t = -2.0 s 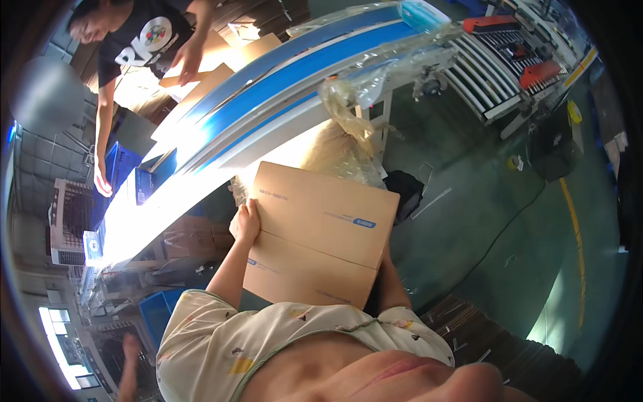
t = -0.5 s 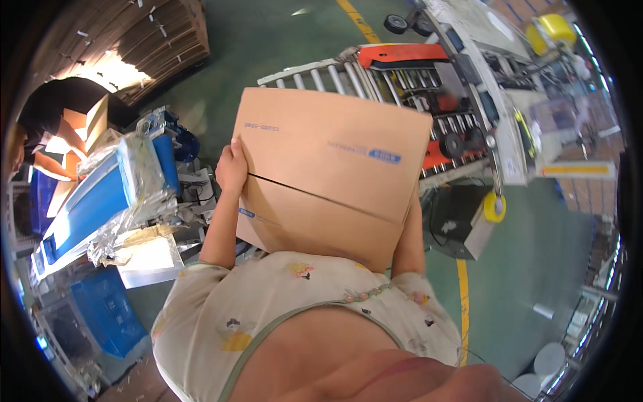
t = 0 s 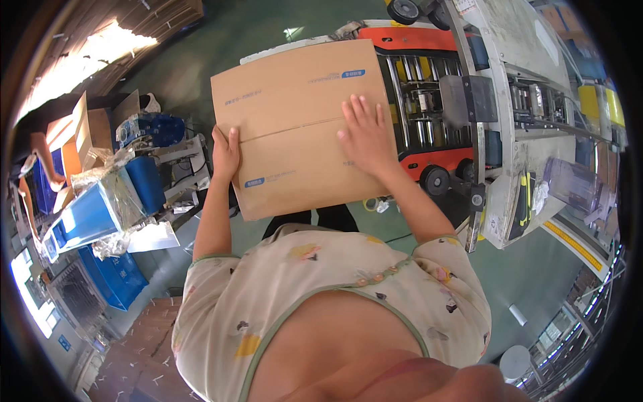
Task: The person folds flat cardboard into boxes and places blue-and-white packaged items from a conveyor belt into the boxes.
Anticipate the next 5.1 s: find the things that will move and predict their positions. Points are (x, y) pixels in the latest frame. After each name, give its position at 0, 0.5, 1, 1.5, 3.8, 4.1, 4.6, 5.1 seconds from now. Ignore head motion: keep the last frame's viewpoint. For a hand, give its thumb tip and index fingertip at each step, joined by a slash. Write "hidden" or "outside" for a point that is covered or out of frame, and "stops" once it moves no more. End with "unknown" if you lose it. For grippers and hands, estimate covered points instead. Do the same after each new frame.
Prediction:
closed brown cardboard box: (303, 129) (313, 110) (388, 84) (377, 86) hidden hidden hidden hidden
folding brown cardboard box: hidden hidden hidden hidden (88, 358) (71, 316) (78, 261) (85, 302)
left hand: (235, 127)/(223, 124) (265, 109)/(237, 97) (325, 95)/(325, 87) (208, 292)/(205, 289) outside (93, 355)/(94, 353) (66, 303)/(64, 301) (80, 299)/(78, 297)
right hand: (350, 128)/(356, 98) (357, 108)/(362, 77) (351, 95)/(363, 68) (369, 108)/(372, 86) (48, 322)/(45, 320) (45, 257)/(41, 248) (151, 254)/(155, 247) (82, 308)/(78, 303)

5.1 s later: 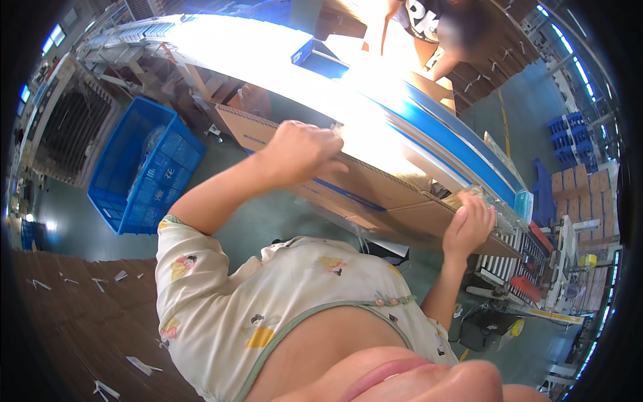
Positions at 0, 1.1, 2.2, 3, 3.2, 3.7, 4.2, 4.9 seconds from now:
folding brown cardboard box: (367, 191) (351, 170) (362, 175) (371, 215) (379, 204) (296, 187) (365, 207) (346, 188)
left hand: (344, 168)/(325, 153) (304, 129)/(329, 94) (317, 153)/(298, 126) (298, 199)/(302, 208) (291, 206)/(297, 215) (250, 270)/(259, 235) (287, 250)/(299, 246) (287, 163)/(286, 148)
right hand: (467, 206)/(472, 192) (377, 235)/(400, 243) (449, 120)/(454, 130) (454, 207)/(468, 204) (464, 218)/(468, 219) (387, 228)/(371, 218) (371, 280)/(367, 285) (418, 216)/(420, 214)

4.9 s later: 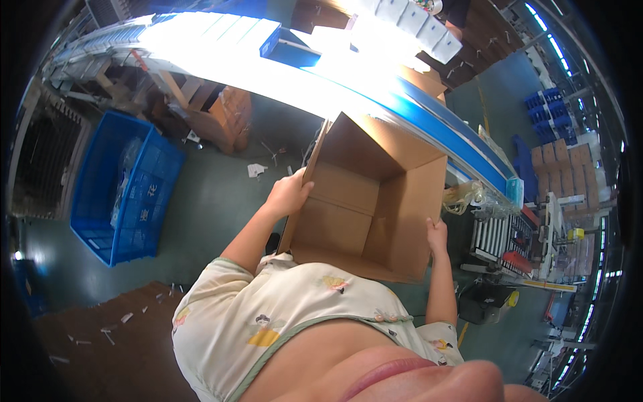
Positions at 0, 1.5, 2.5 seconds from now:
folding brown cardboard box: (364, 199) (356, 197) (351, 195)
left hand: (306, 182)/(301, 164) (308, 178)/(302, 163) (291, 238)/(291, 226)
right hand: (428, 217)/(429, 214) (351, 280)/(351, 267) (348, 259)/(358, 253)

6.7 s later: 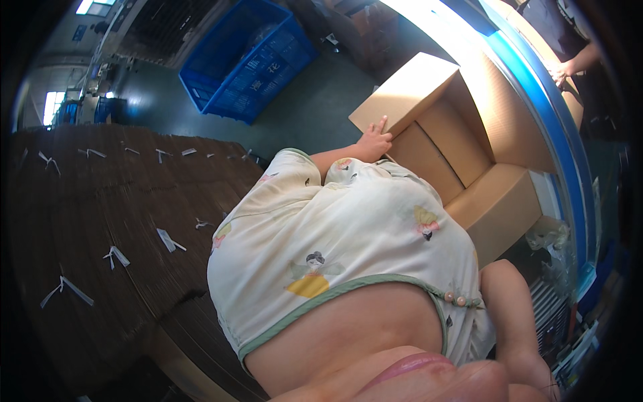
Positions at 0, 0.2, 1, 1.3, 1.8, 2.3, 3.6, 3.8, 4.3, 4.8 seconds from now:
folding brown cardboard box: (452, 156) (455, 152) (447, 133) stops
row of blue-and-white tissue packs: hidden hidden outside (483, 31) (516, 45) (533, 106) (419, 170) stops
row of blue-and-white tissue packs: hidden hidden hidden hidden hidden hidden outside outside (515, 56) (534, 89)
left hand: (381, 148)/(383, 146) (379, 154)/(382, 150) outside outside (487, 15)/outside (486, 89)/(476, 20) outside outside (489, 36)/(479, 10) (500, 66)/(489, 16)

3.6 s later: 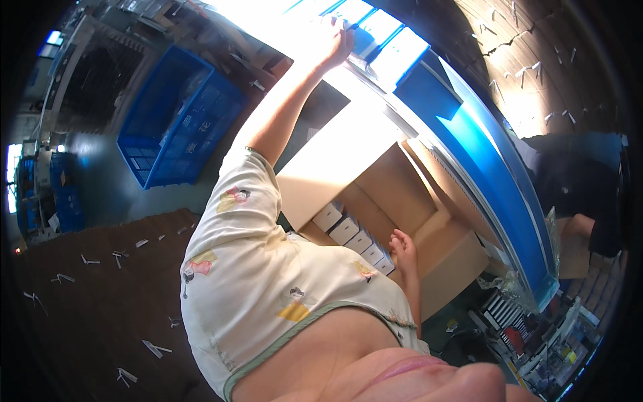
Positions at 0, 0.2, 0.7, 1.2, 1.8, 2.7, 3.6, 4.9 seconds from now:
row of blue-and-white tissue packs: (357, 23) (358, 28) (462, 120) (473, 218) (366, 221) stops
row of blue-and-white tissue packs: hidden hidden hidden hidden hidden (354, 23) (482, 139) (389, 206)
left hand: (347, 30)/(340, 17) (322, 10)/outside (433, 95)/(422, 54) (436, 189)/(435, 108) (368, 203)/(357, 192) (343, 25)/(328, 1) (462, 107)/(447, 73) (414, 177)/(410, 170)
right hand: (392, 239)/(394, 231) (388, 246)/(389, 235) (492, 162)/(505, 162) (507, 257)/(535, 256) (387, 221)/(398, 222) (392, 242)/(396, 233) (510, 176)/(515, 174) (412, 188)/(410, 191)

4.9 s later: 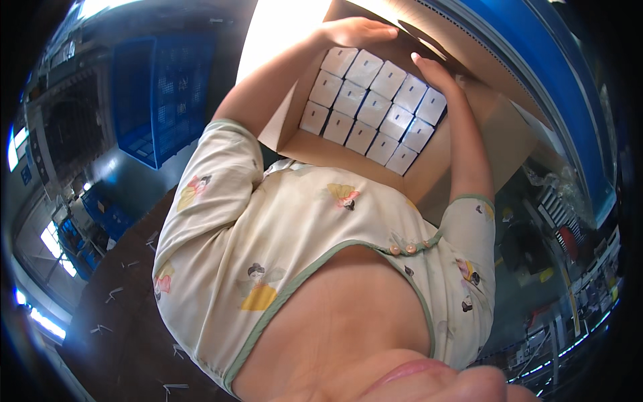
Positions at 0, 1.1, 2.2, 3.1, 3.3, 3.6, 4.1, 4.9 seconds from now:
row of blue-and-white tissue packs: hidden hidden (399, 69) (411, 55) (400, 50) (400, 50) (400, 50) hidden
row of blue-and-white tissue packs: hidden hidden hidden hidden hidden outside outside (388, 110)
right hand: (412, 54)/(415, 59) (497, 46)/(492, 20) (434, 97)/(467, 94) (403, 96)/(410, 72) (404, 95)/(412, 72) (407, 111)/(417, 99) (409, 40)/(415, 3) (461, 168)/(499, 138)

